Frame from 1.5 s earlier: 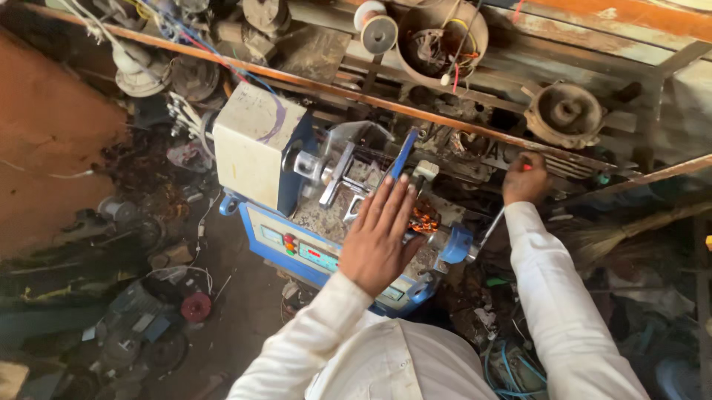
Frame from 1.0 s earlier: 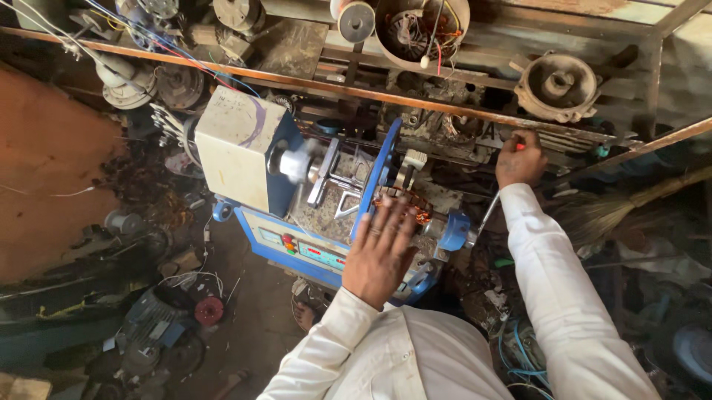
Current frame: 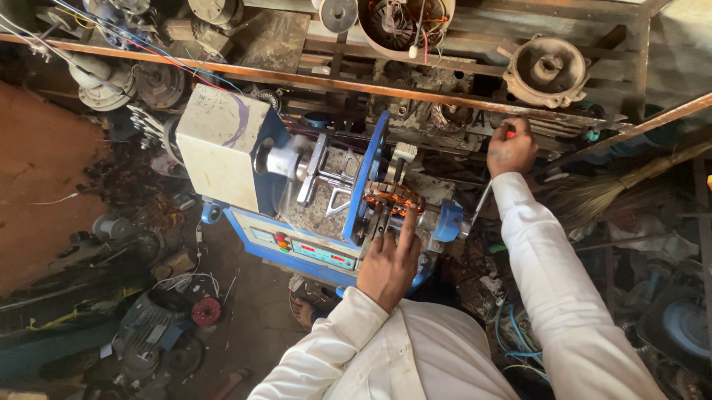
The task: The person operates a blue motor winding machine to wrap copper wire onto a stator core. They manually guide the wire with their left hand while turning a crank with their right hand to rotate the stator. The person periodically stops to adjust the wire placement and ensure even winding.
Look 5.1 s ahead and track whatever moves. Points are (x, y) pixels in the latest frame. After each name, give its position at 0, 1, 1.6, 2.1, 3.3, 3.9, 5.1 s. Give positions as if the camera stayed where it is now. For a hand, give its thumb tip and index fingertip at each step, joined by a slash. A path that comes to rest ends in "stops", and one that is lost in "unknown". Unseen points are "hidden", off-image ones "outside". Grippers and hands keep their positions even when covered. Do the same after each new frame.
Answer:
left hand: (411, 249)/(410, 236) (413, 247)/(400, 233) (411, 245)/(400, 236) (418, 253)/(410, 243) (419, 259)/(407, 251) stops

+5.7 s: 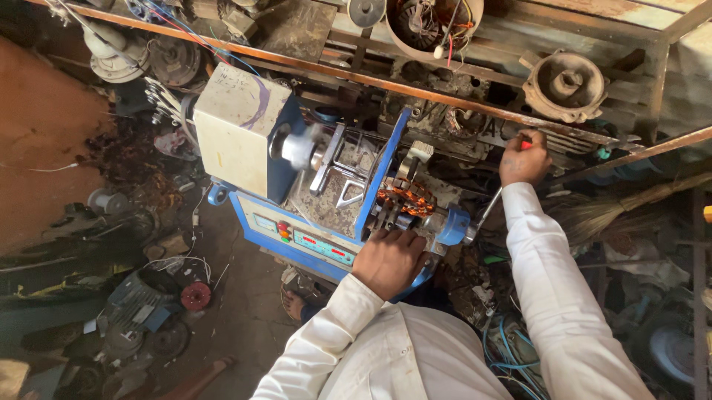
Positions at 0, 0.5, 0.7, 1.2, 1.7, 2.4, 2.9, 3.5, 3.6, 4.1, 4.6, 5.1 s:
left hand: (427, 255)/(416, 249) (430, 258)/(420, 253) (414, 257)/(412, 243) (295, 263)/(315, 266) (317, 290)/(325, 298) (301, 254)/(306, 247) (347, 260)/(370, 229) (359, 254)/(364, 271) (381, 266)/(373, 273) (385, 264)/(376, 264) (380, 262)/(375, 264) (363, 258)/(365, 260)

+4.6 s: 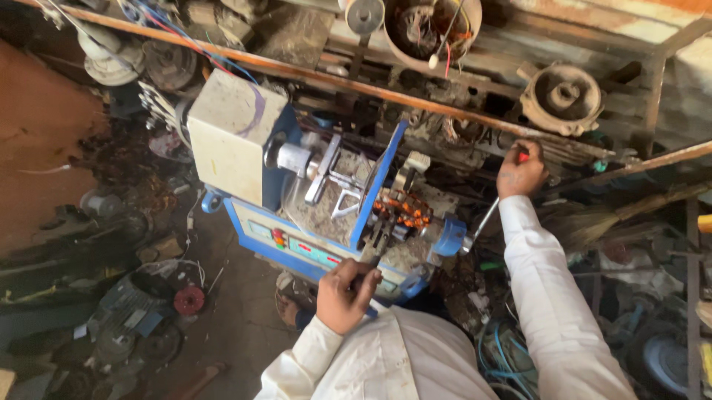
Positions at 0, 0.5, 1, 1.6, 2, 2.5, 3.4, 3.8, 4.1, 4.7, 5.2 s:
red-handled metal crank lever: (496, 203) (494, 205) (494, 205) (493, 203) (494, 205) (486, 212) (504, 192) (504, 192) (504, 192) (512, 224) (510, 281)
bent metal winding flyer arm: hidden (337, 120) (337, 120) (337, 120) (337, 120) (323, 139) (338, 116) stops
left hand: (375, 274)/(370, 275) (358, 269)/(360, 271) (296, 259)/(314, 261) (295, 235)/(299, 224) (283, 205)/(298, 191) (286, 179)/(289, 168) (304, 213)/(296, 194) (372, 193)/(377, 172) (380, 192)/(379, 169) (372, 181)/(389, 177) (373, 186)/(390, 174)
right hand: (516, 147)/(518, 143) (514, 145)/(517, 144) (513, 144)/(516, 143) (511, 145)/(514, 143) (512, 147)/(512, 145) (484, 154)/(489, 142) (393, 177)/(377, 188) (406, 178)/(382, 178) (406, 174)/(403, 165) (529, 183)/(516, 198) (409, 232)/(422, 202)

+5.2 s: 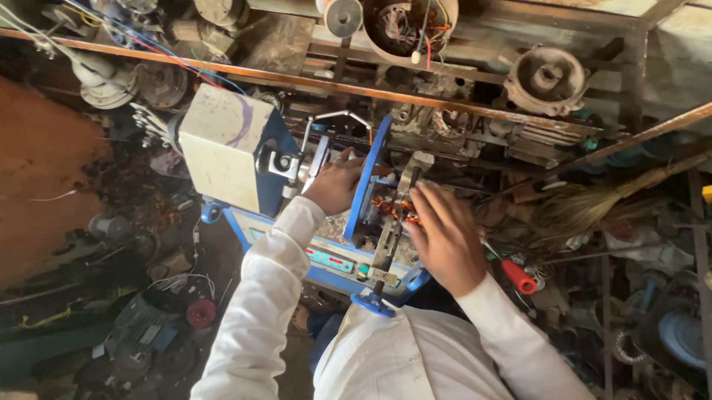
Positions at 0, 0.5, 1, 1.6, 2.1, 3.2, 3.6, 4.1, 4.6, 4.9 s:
left hand: (369, 181)/(385, 168) (370, 187)/(379, 173) (417, 245)/(394, 206) (417, 235)/(385, 197) (419, 238)/(397, 207) (388, 238)/(390, 199) (378, 249)/(374, 241) (356, 173)/(356, 151) (380, 162)/(368, 127) (374, 159)/(365, 130)
right hand: (406, 222)/(416, 192) (404, 190)/(395, 185) (408, 181)/(400, 184) (399, 185)/(402, 185) (398, 185)/(401, 185) (395, 184)/(401, 187) (377, 180)/(396, 187) (416, 199)/(419, 189) (415, 203)/(419, 183) (380, 176)/(383, 172)

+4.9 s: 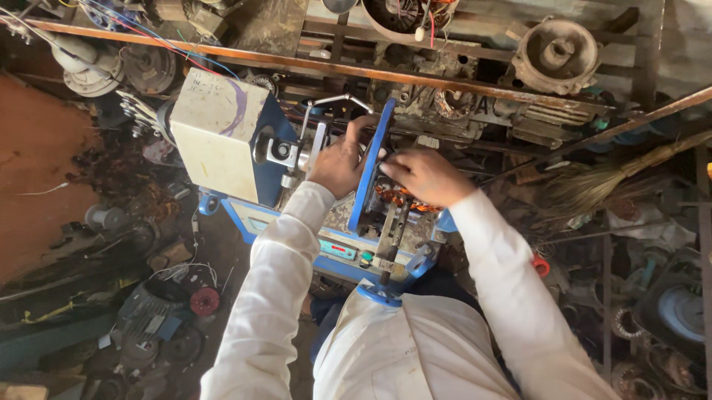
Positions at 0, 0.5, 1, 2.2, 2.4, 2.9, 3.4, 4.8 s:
red-handled metal crank lever: (538, 263) (538, 263) (538, 263) (538, 263) (538, 263) (538, 263) (538, 263) (517, 205)
left hand: (377, 151)/(367, 120) (373, 161)/(379, 153) (371, 162)/(367, 144) (394, 168)/(386, 156) (387, 166)/(381, 156) (399, 175)/(393, 155) (396, 171)/(393, 158) (381, 184)/(388, 160)
right hand: (384, 169)/(387, 164) (387, 167)/(395, 170) (377, 174)/(380, 162) (394, 148)/(401, 148) (423, 167)/(425, 160) (452, 235)/(455, 216) (489, 268)/(479, 260) (498, 189)/(489, 184)

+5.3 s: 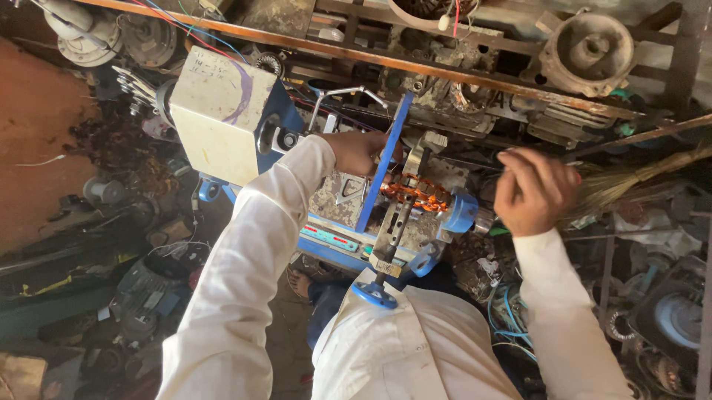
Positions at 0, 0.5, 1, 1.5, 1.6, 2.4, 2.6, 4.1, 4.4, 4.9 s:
red-handled metal crank lever: (534, 196) (539, 200) (539, 200) (539, 200) (539, 200) (539, 200) (539, 200) (539, 200) (521, 180) (515, 180)
left hand: (388, 181)/(400, 153) (401, 151)/(400, 148) (365, 161)/(366, 148) (344, 206)/(336, 187) (342, 203)/(337, 186) (341, 204)/(338, 190) (342, 205)/(338, 190) (345, 203)/(341, 189) (326, 196)/(326, 192) (305, 82)/(307, 80)
right hand: (507, 165)/(502, 156) (406, 191)/(417, 171) (403, 188)/(413, 169) (405, 193)/(415, 170) (405, 194)/(415, 171) (402, 190)/(413, 173) (402, 191)/(414, 173) (478, 165)/(484, 149) (506, 127)/(514, 131) (504, 124)/(511, 127)

